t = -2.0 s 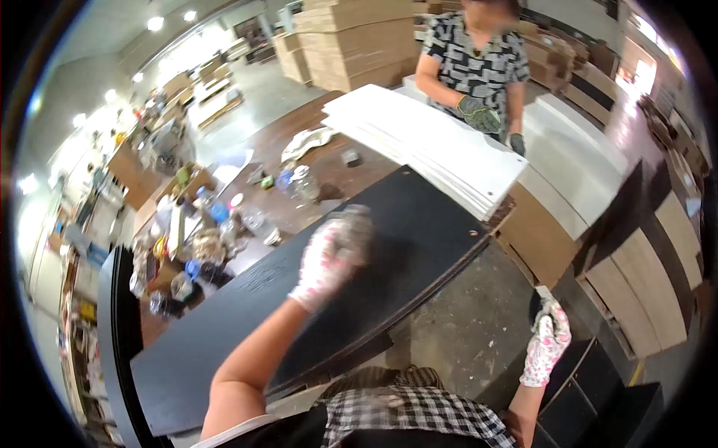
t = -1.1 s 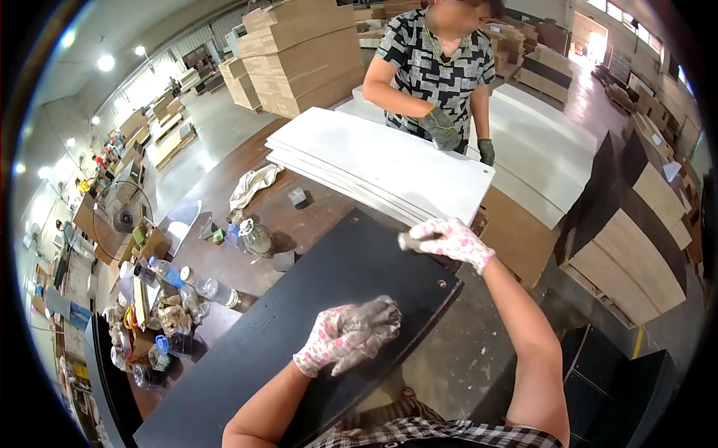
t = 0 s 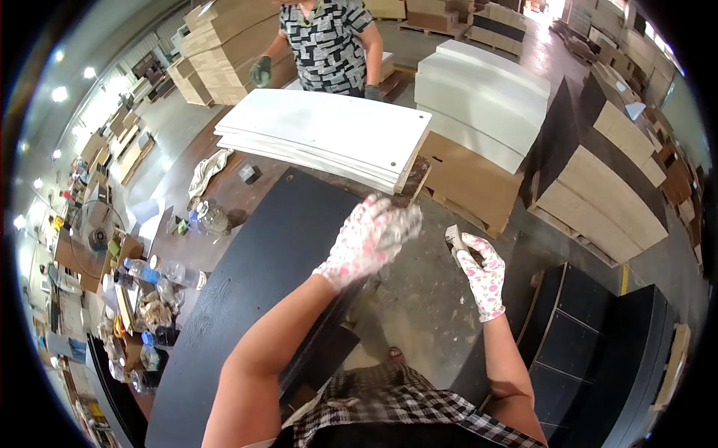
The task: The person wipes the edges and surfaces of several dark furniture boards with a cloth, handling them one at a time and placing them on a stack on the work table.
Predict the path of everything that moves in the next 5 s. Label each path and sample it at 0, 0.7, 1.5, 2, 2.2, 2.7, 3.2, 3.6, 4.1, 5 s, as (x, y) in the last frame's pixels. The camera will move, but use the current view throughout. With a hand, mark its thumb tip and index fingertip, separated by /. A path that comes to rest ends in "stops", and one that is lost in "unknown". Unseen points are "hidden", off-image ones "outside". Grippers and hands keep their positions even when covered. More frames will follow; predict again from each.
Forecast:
crumpled grey-white cloth: (398, 224) (361, 393) (337, 428) outside outside outside outside outside stops
small sanding block: (458, 243) (394, 238) (297, 362) (255, 408) (252, 420) outside outside outside outside outside
left hand: (394, 249)/(394, 214) (347, 409)/(354, 378) (336, 441)/(331, 415) outside outside outside outside outside stops
right hand: (455, 255)/(460, 239) (393, 259)/(394, 246) (311, 377)/(310, 372) (267, 421)/(263, 418) (259, 430)/(254, 423) outside outside outside outside outside

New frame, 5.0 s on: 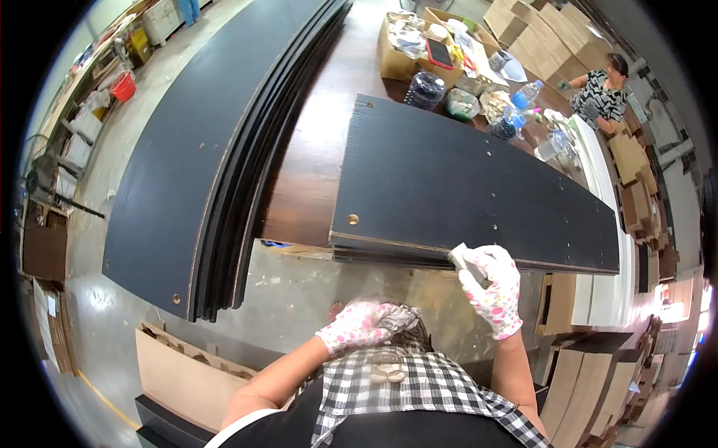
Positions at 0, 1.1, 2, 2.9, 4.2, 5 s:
crumpled grey-white cloth: (397, 320) (404, 319) (581, 294) (611, 279) (460, 263) (546, 186)
small sanding block: (462, 259) (501, 261) (600, 269) (588, 334) (593, 232) (589, 237)
left hand: (393, 332)/(400, 307) (400, 335)/(408, 308) (577, 309)/(585, 287) (604, 274)/(615, 271) (452, 274)/(470, 251) (544, 201)/(546, 191)
right hand: (462, 273)/(467, 256) (492, 266)/(493, 257) (598, 276)/(601, 270) (585, 336)/(591, 334) (596, 240)/(598, 231) (593, 247)/(595, 238)

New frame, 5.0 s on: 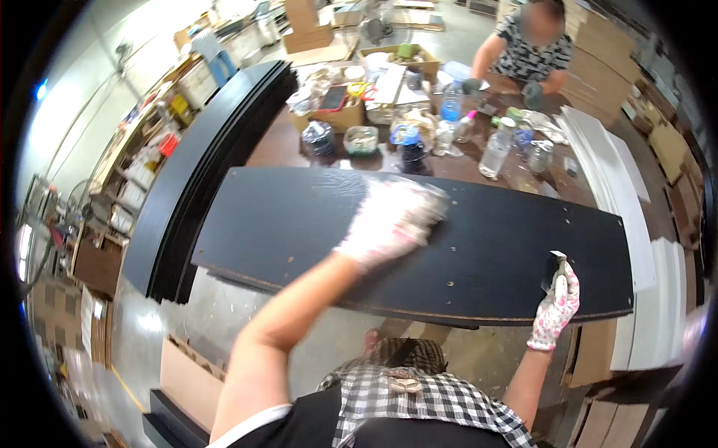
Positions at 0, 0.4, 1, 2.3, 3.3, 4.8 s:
crumpled grey-white cloth: (422, 204) (443, 187) (584, 208) (179, 244) (432, 327) (437, 131)
small sanding block: (554, 267) (602, 337) (592, 408) (470, 161) (483, 186) (603, 344)
long dark furniture board: (421, 249) (421, 249) (421, 249) (360, 236) (396, 250) (498, 223)
left hand: (418, 225)/(427, 211) (457, 209)/(466, 192) (582, 225)/(590, 212) (194, 247)/(190, 239) (423, 345)/(439, 325) (446, 142)/(448, 132)
right hand: (561, 280)/(566, 266) (603, 350)/(610, 342) (591, 418)/(596, 412) (477, 173)/(482, 144) (487, 193)/(491, 163) (594, 350)/(615, 341)

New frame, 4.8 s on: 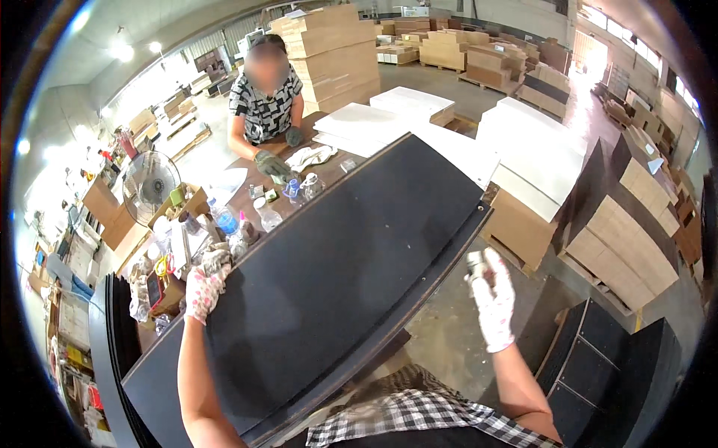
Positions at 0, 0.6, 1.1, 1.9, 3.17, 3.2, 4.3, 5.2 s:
crumpled grey-white cloth: (215, 267) (310, 314) (210, 364) (153, 393) (358, 320) (335, 307) (480, 239) (344, 214)
small sanding block: (477, 267) (407, 257) (409, 244) (381, 255) (514, 266) (519, 265) (516, 206) (461, 187)
long dark furniture board: (314, 280) (330, 323) stops
left hand: (226, 270)/(224, 259) (306, 325)/(302, 310) (204, 374)/(203, 370) (162, 393)/(160, 385) (360, 343)/(367, 323) (340, 330)/(345, 311) (466, 251)/(480, 228) (349, 225)/(348, 210)
right hand: (473, 279)/(486, 251) (409, 257)/(409, 234) (412, 239)/(408, 225) (376, 254)/(372, 248) (518, 269)/(521, 254) (520, 266)/(522, 252) (519, 215)/(518, 201) (468, 192)/(459, 182)

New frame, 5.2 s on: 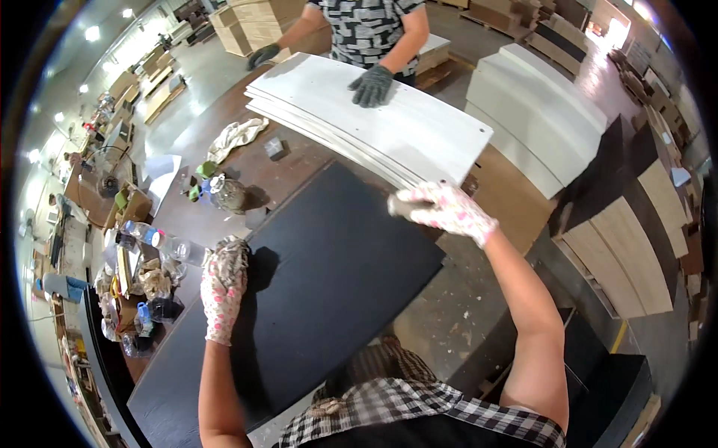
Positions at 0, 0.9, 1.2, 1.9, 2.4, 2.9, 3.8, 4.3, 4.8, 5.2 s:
crumpled grey-white cloth: (230, 255) (236, 256) (241, 264) (160, 337) (144, 382) (144, 382) outside outside outside outside
small sanding block: (402, 206) (450, 279) (417, 312) (259, 432) (249, 433) (232, 447) outside outside stops
long dark furniture board: (297, 297) (290, 277) (286, 288) (285, 283) (279, 304) (268, 306) (270, 291) stops
left hand: (237, 270)/(235, 249) (244, 269)/(236, 249) (247, 281)/(248, 261) (168, 347)/(162, 330) (152, 387)/(142, 374) (151, 388)/(143, 376) outside outside outside outside
right hand: (411, 217)/(399, 196) (445, 296)/(454, 277) (408, 334)/(411, 321) (275, 435)/(273, 426) (255, 444)/(256, 442) outside outside outside stops

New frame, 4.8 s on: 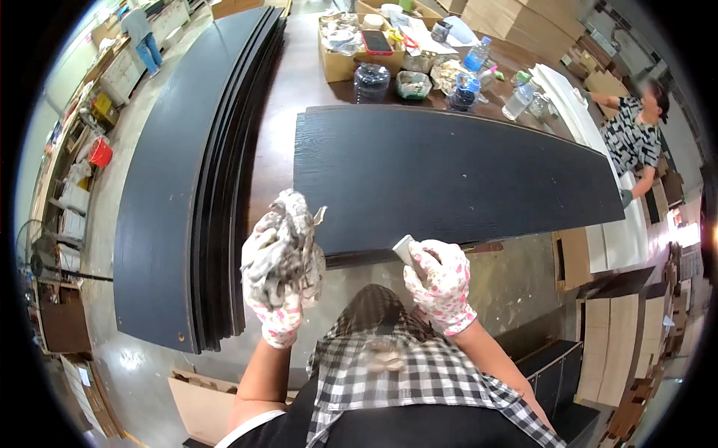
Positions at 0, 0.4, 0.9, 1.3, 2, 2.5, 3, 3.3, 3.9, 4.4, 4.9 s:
crumpled grey-white cloth: (284, 251) (271, 250) (283, 251) (331, 238) (489, 239) (565, 224) (592, 223) (623, 222) (570, 224) (320, 219) (406, 105)
small sanding block: (406, 250) (401, 246) (412, 244) (504, 239) (565, 234) (605, 223) (629, 231) (598, 282) (622, 220) (509, 108) (455, 107)
left hand: (292, 270)/(266, 242) (284, 274)/(247, 247) (287, 273)/(261, 244) (338, 276)/(316, 226) (491, 243)/(491, 218) (553, 243)/(572, 218) (584, 236)/(599, 220) (619, 231)/(626, 224) (562, 242)/(580, 221) (328, 230)/(318, 211) (403, 128)/(407, 98)
right hand: (399, 267)/(399, 246) (399, 264)/(397, 244) (416, 260)/(418, 242) (496, 248)/(499, 238) (551, 239)/(554, 238) (600, 229)/(609, 222) (629, 231)/(629, 233) (596, 282)/(600, 279) (620, 226)/(622, 220) (514, 118)/(509, 107) (460, 107)/(455, 98)

